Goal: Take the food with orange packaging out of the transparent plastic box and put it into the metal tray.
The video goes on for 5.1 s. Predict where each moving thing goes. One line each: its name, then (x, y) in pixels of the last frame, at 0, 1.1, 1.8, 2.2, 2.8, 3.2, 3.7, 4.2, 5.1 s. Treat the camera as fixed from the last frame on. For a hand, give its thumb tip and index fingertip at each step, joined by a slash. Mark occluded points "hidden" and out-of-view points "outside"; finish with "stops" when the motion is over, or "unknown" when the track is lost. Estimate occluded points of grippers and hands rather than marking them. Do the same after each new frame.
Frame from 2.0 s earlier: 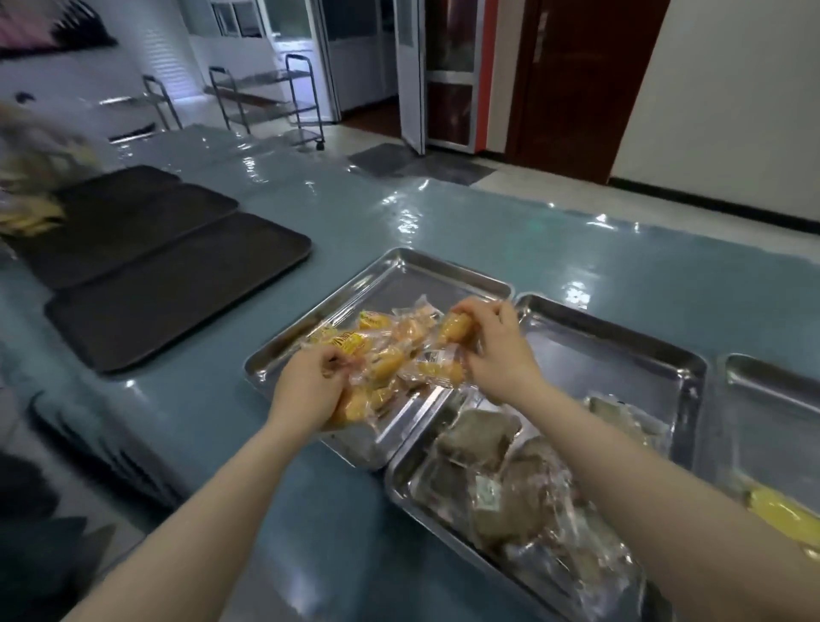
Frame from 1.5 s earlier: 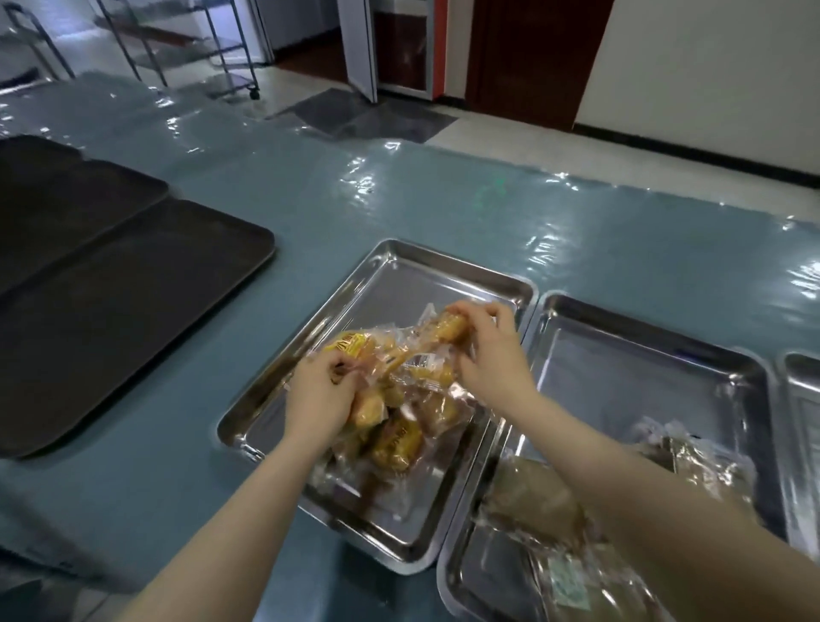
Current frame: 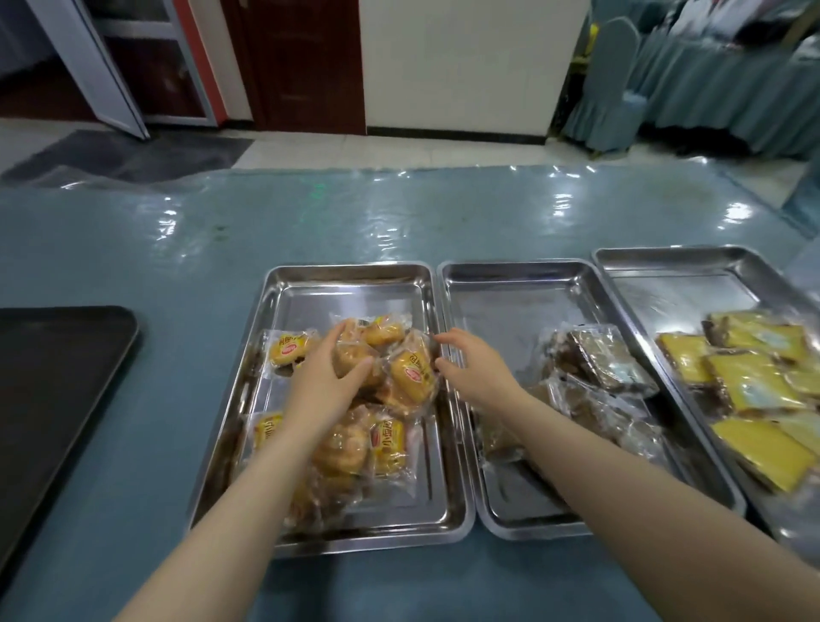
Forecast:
left hand: (373, 354)/(343, 314) outside outside outside outside outside outside outside outside
right hand: (435, 356)/(433, 332) outside outside outside outside outside outside outside outside

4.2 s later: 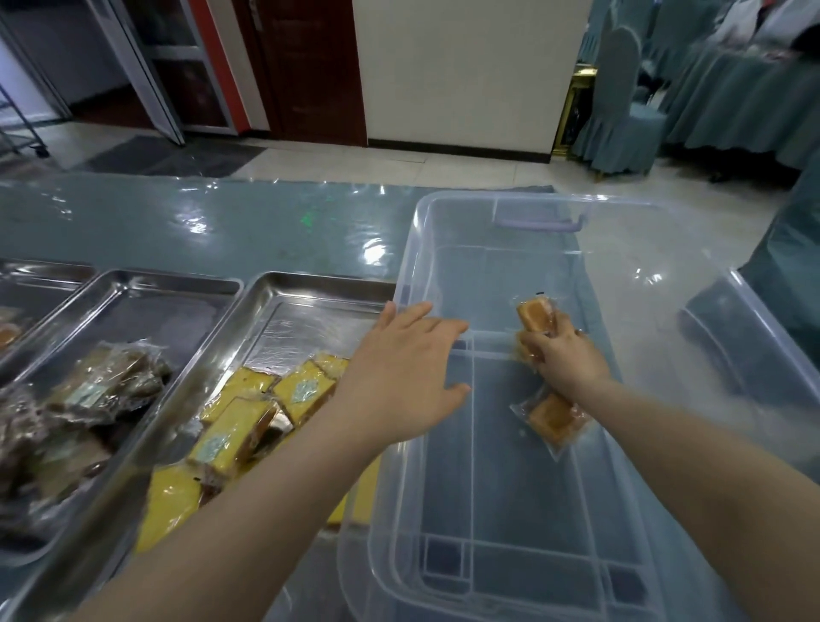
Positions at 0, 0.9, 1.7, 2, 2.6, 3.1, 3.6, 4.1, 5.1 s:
bunch of orange wrapped buns: (538, 328) (589, 321) (561, 289) (523, 237) outside (97, 403) (306, 296) (354, 323) (358, 329)
orange wrapped bun: (555, 418) (555, 418) (510, 334) (430, 246) outside (70, 407) (241, 345) (275, 341) (275, 341)
bunch of yellow cake packets: (215, 442) (215, 442) (215, 442) (215, 442) (215, 442) (215, 442) (215, 442) (215, 442) (186, 487)
bunch of yellow cake packets: (307, 389) (307, 389) (307, 389) (307, 389) (307, 389) (307, 389) (307, 389) (307, 389) (257, 462)
left hand: (473, 372)/(471, 304) (555, 395)/(532, 368) (517, 321)/(502, 319) (437, 236)/(406, 219) outside outside/(8, 390) (215, 348)/(214, 324) (244, 390)/(241, 348) (189, 500)/(195, 419)
right hand: (535, 354)/(522, 335) (589, 343)/(578, 315) (559, 321)/(552, 284) (493, 254)/(496, 208) outside (39, 425)/(16, 391) (272, 306)/(288, 263) (302, 338)/(323, 313) (267, 438)/(287, 403)

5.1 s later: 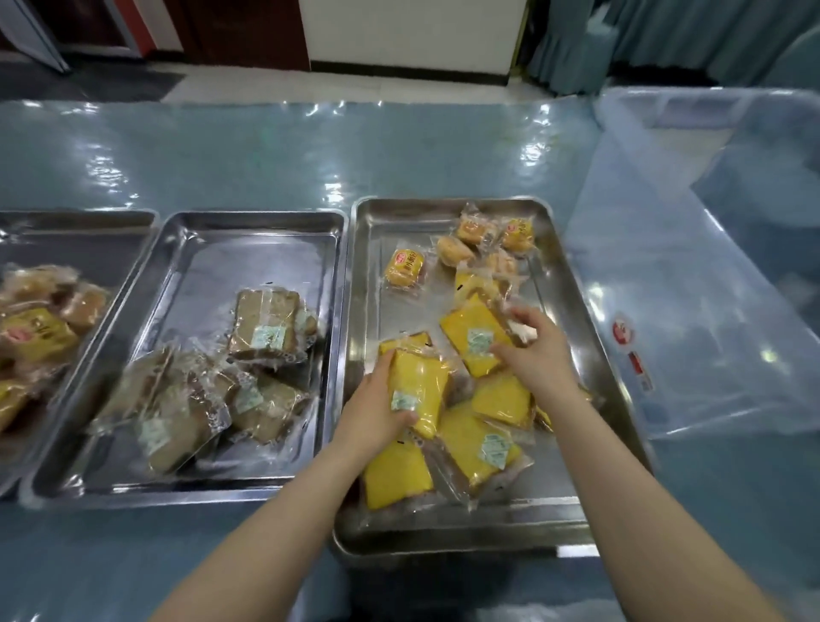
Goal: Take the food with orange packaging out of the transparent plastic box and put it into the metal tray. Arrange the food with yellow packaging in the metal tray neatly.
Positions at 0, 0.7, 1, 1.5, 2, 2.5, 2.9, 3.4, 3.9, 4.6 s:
bunch of yellow cake packets: (410, 404) (403, 406) (397, 393) (314, 379) (273, 416) (272, 376) (117, 317) outside outside (11, 274)
bunch of yellow cake packets: (489, 365) (517, 400) (519, 393) (466, 415) (450, 430) (438, 346) (263, 232) (68, 179) (110, 248) (55, 248)
left hand: (420, 414)/(391, 344) (414, 423)/(391, 362) (417, 404)/(382, 340) (333, 393)/(266, 333) (265, 444)/(198, 383) (256, 387)/(204, 320) (76, 308)/outside outside outside outside
right hand: (490, 344)/(504, 309) (526, 399)/(549, 372) (529, 389)/(546, 366) (476, 415)/(492, 397) (466, 440)/(478, 432) (446, 355)/(468, 333) (256, 230)/(278, 198) (55, 171)/(57, 148) (78, 234)/(87, 216) (9, 229)/(24, 210)

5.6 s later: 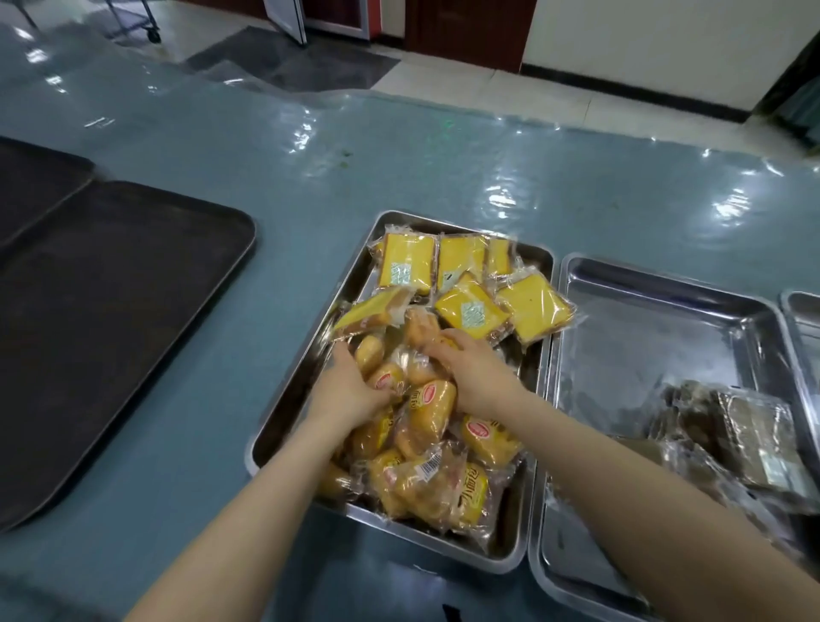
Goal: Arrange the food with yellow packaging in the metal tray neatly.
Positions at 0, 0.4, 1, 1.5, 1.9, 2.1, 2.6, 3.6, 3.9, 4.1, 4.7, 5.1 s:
bunch of orange wrapped buns: (375, 378) (396, 344) (717, 402) outside outside outside outside outside outside outside outside hidden
bunch of orange wrapped buns: (446, 391) (479, 346) outside outside outside stops
bunch of orange wrapped buns: hidden hidden (307, 421) (307, 421) (307, 421) (307, 421) (307, 421) (354, 424) (370, 417) (366, 410) (513, 375) outside
bunch of orange wrapped buns: hidden hidden (471, 457) (471, 457) (471, 457) (471, 457) (471, 457) (446, 438) (437, 434) (442, 421) (637, 356) outside
left hand: (400, 390)/(353, 343) (425, 367)/(391, 319) outside/(808, 382) outside outside outside (459, 460)/(437, 415) (377, 471)/(393, 414) (369, 428)/(392, 411) (340, 423)/(364, 407) (491, 399)/(512, 371) outside
right hand: (446, 392)/(420, 341) (487, 332)/(498, 274) outside outside outside outside (600, 462)/(595, 417) (443, 494)/(419, 411) (451, 464)/(435, 419) (461, 451)/(448, 409) (639, 416)/(700, 384) outside

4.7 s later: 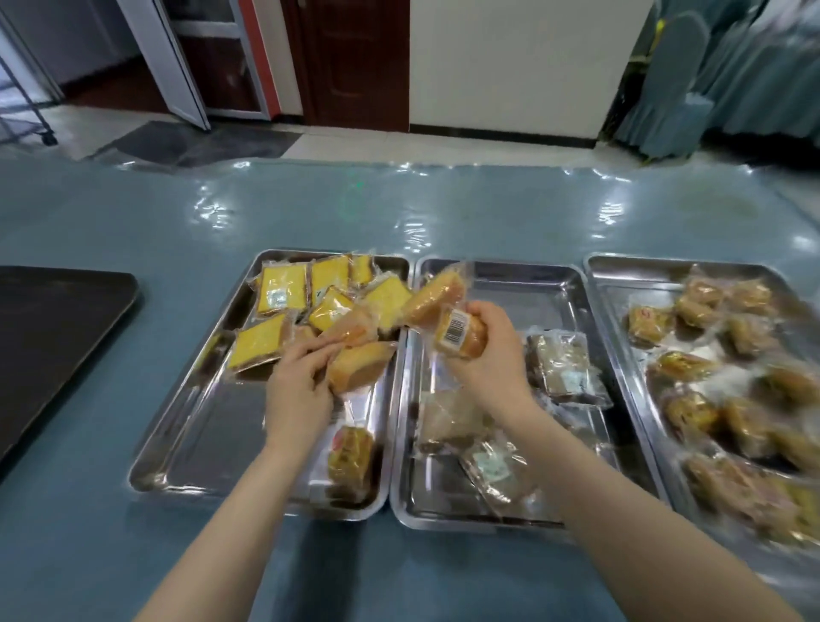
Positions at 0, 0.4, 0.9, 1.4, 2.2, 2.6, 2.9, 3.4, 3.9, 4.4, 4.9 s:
bunch of orange wrapped buns: (354, 350) (577, 359) (753, 387) (690, 393) stops
bunch of orange wrapped buns: (446, 314) (725, 367) (817, 383) (776, 391) stops
orange wrapped bun with yellow label: (350, 457) (350, 457) (350, 457) (350, 457) (352, 452) (301, 437) (243, 438) (303, 399) (560, 384) (754, 481) (750, 483)
orange wrapped bun: (301, 344) (301, 344) (301, 344) (301, 344) (301, 344) (301, 344) (294, 350) (360, 359) (661, 382) outside outside
left hand: (326, 368)/(339, 341) (589, 369)/(608, 348) (801, 378)/(802, 357) (699, 364)/(700, 328) (365, 465)/(339, 415) (307, 443)/(282, 399) (251, 439)/(217, 402) (310, 405)/(279, 359) (591, 399)/(566, 339) (813, 470)/(782, 396) (550, 393)/(561, 358)
right hand: (435, 352)/(455, 312) (731, 400)/(782, 369) outside (765, 381)/(754, 360) (395, 371)/(384, 364) (337, 374)/(328, 359) (297, 374)/(288, 345) (384, 371)/(382, 353) (669, 410)/(680, 387) outside (638, 392)/(634, 369)

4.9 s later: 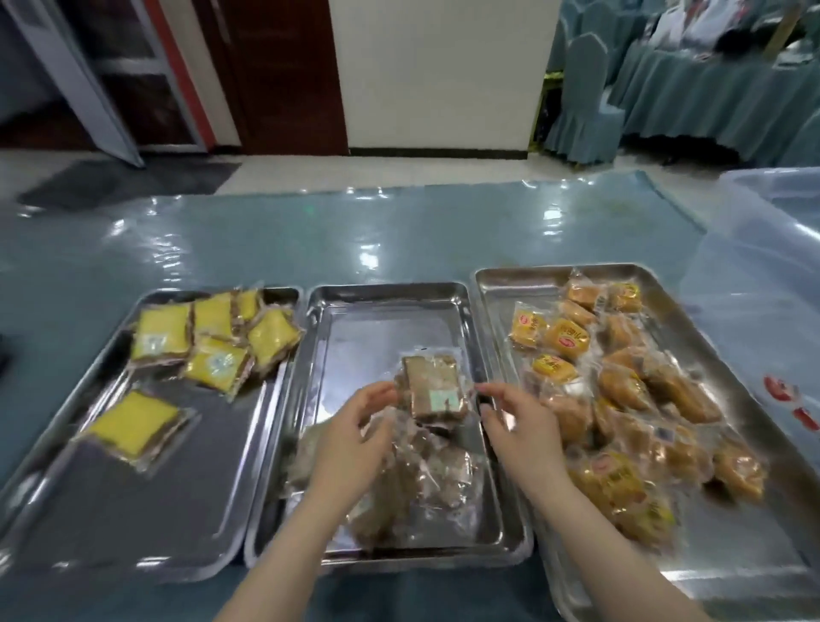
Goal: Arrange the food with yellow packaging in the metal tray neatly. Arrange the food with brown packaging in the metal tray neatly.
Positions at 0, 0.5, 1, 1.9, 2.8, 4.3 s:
brown cake packet: (433, 387) (422, 373) (403, 336) (371, 314) (352, 316) (352, 316)
brown cake packet: (307, 455) (307, 455) (307, 455) (327, 446) (346, 394) (350, 368)
brown cake packet: hidden hidden (404, 375) (404, 375) (423, 351) (406, 300)
left hand: (390, 419)/(397, 383) (217, 424)/(219, 392) (261, 382)/(264, 355) (313, 411)/(318, 389) (360, 409)/(340, 363) (372, 388)/(343, 344)
right hand: (483, 407)/(474, 386) (381, 403)/(398, 373) (409, 352)/(408, 334) (365, 346)/(370, 349) (431, 374)/(427, 349) (419, 279)/(420, 280)

